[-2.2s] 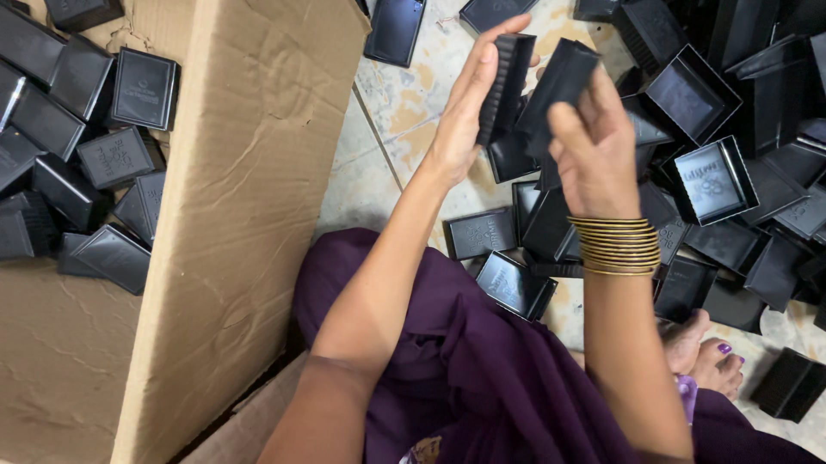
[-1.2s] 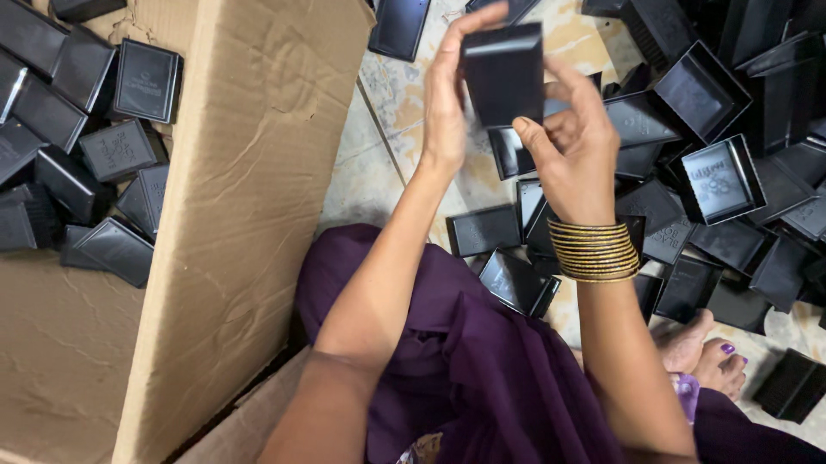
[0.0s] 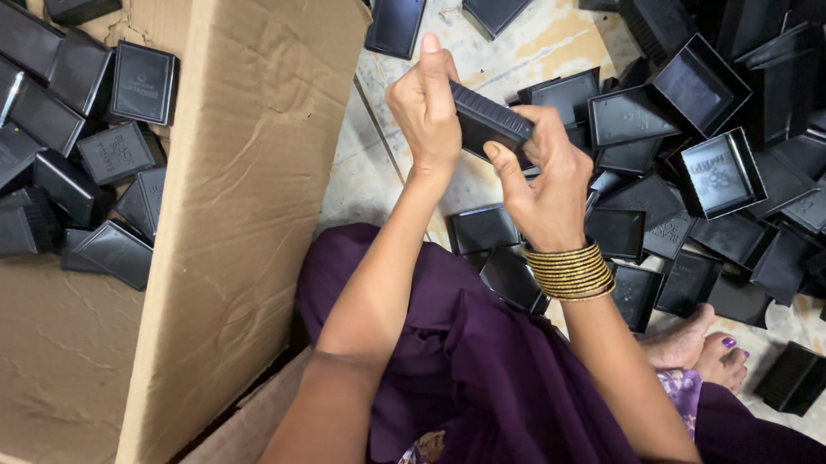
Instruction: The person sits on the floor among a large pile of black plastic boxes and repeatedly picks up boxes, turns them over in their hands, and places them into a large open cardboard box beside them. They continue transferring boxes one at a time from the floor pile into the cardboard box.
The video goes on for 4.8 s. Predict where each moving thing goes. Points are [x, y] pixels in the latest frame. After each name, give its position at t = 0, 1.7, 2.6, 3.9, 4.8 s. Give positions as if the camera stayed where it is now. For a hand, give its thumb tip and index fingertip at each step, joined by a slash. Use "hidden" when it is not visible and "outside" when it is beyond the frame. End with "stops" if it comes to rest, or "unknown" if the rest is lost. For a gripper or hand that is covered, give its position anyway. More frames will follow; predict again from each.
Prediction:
black ribbed plastic box base: [490, 116] [155, 197] stops
black ribbed plastic box base: hidden hidden hidden [463, 74] [472, 99]
black plastic box lid: hidden hidden hidden [484, 56] [467, 115]
left hand: [427, 46]/[451, 92] [390, 63]/[407, 56] [392, 57]/[409, 48] [424, 24]/[470, 9] [402, 25]/[442, 65]

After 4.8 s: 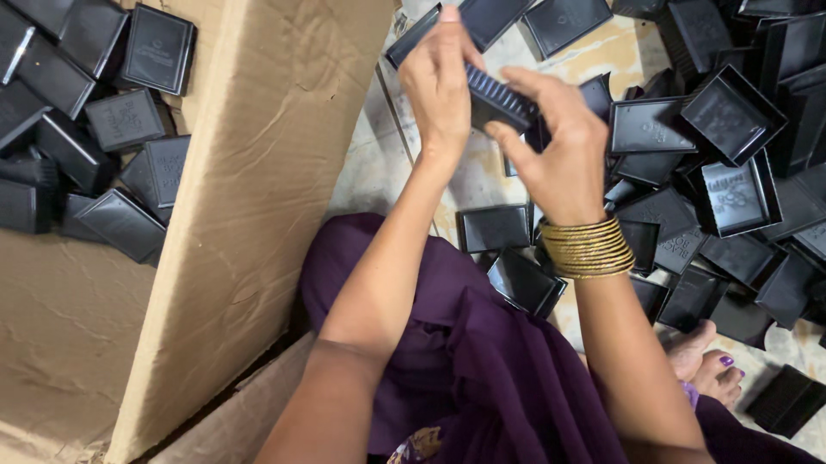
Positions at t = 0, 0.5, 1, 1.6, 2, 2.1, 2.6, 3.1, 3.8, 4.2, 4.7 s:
black ribbed plastic box base: [497, 95] [539, 47] [124, 242] stops
black plastic box lid: [490, 111] [537, 56] hidden hidden hidden hidden hidden hidden hidden hidden hidden
black ribbed plastic box base: hidden hidden hidden [685, 22] [513, 58] [476, 58] [434, 55] [437, 52] [485, 59] [494, 84] [524, 83]
black plastic box lid: [412, 39] [412, 39] [441, 39] [484, 120] [484, 120] [484, 120] [448, 133] [457, 128] [499, 60] [487, 99] [522, 88]
left hand: [433, 13]/[468, 58] [373, 28]/[437, 29] [428, 28]/[428, 17] [490, 28]/[496, 31] [477, 16]/[510, 16] [438, 6]/[484, 10] [385, 6]/[436, 13] [397, 9]/[436, 13] [462, 22]/[489, 1] [439, 16]/[456, 41] [404, 15]/[458, 23]
right hand: [495, 125]/[517, 71] [547, 74]/[568, 67] [497, 43]/outside [699, 42]/[721, 23] [547, 52]/[563, 31] [521, 61]/[533, 36] [464, 133]/[468, 111] [449, 152]/[481, 103] [471, 103]/[526, 19] [488, 123]/[511, 71] [534, 112]/[550, 82]

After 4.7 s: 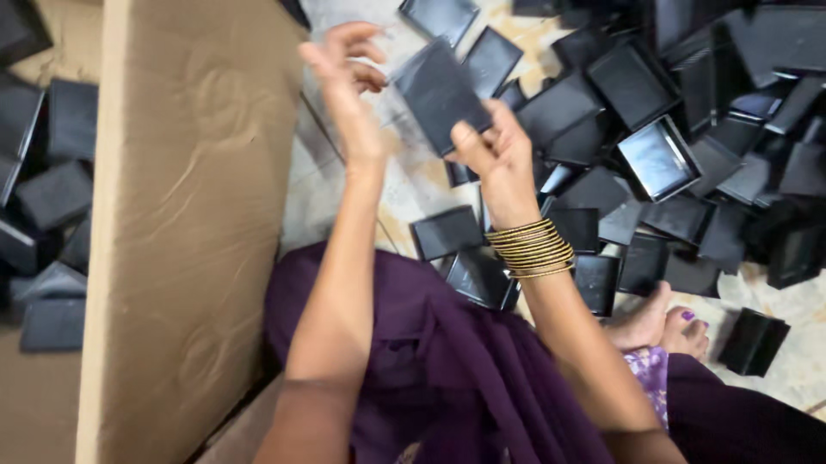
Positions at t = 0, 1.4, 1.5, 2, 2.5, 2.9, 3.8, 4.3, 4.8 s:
black ribbed plastic box base: hidden hidden hidden hidden [477, 6] [453, 69] [532, 77] [485, 65] [499, 79]
black plastic box lid: hidden hidden hidden hidden hidden hidden hidden [476, 246] [556, 134]
black embossed plastic lid: [447, 232] [495, 255] [497, 256] [474, 131] hidden hidden hidden hidden hidden
black flat plastic lid: hidden [435, 165] [442, 169] [402, 103] [371, 89] [371, 89] [371, 89] [371, 89] hidden
black embossed plastic lid: hidden hidden hidden hidden hidden hidden [517, 158] [474, 144] [474, 144]
left hand: [314, 50]/[371, 48] [433, 68]/[420, 125] [453, 122]/[425, 169] [393, 51]/[408, 71] [445, 75]/[435, 31] [441, 79]/[443, 42] [498, 49]/[537, 74] [452, 31]/[495, 37] [472, 41]/[516, 49]
right hand: [456, 119]/[466, 89] [473, 254]/[463, 242] [482, 294]/[460, 284] [452, 164]/[448, 146] [498, 73]/[496, 47] [480, 93]/[509, 52] [579, 58]/[584, 46] [505, 225]/[537, 193] [575, 152]/[585, 137]

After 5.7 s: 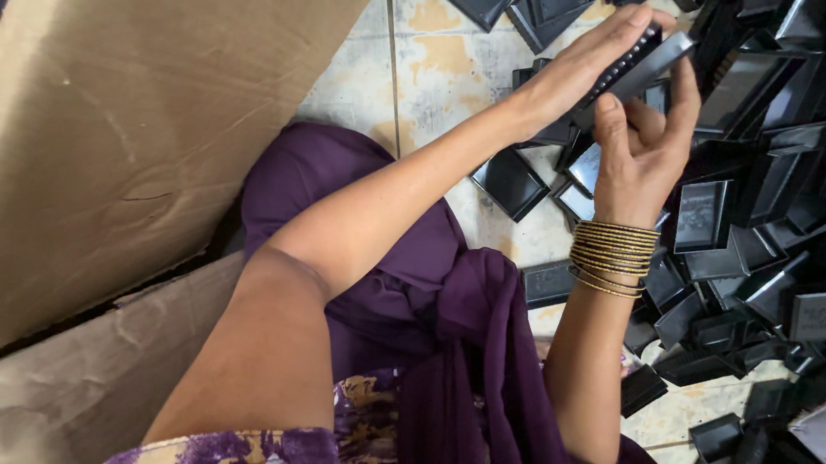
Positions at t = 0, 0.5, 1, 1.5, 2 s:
black ribbed plastic box base: [619, 67] [628, 70] [573, 102] hidden hidden
black plastic box lid: [643, 75] [637, 82] [558, 112] hidden hidden
left hand: [634, 24]/[674, 22] [624, 11]/outside outside/[580, 18] [534, 0]/[561, 24] outside/[581, 11]
right hand: [602, 105]/[682, 66] [581, 110]/[674, 72] [539, 134]/[579, 128] [569, 36]/outside [690, 112]/[723, 103]

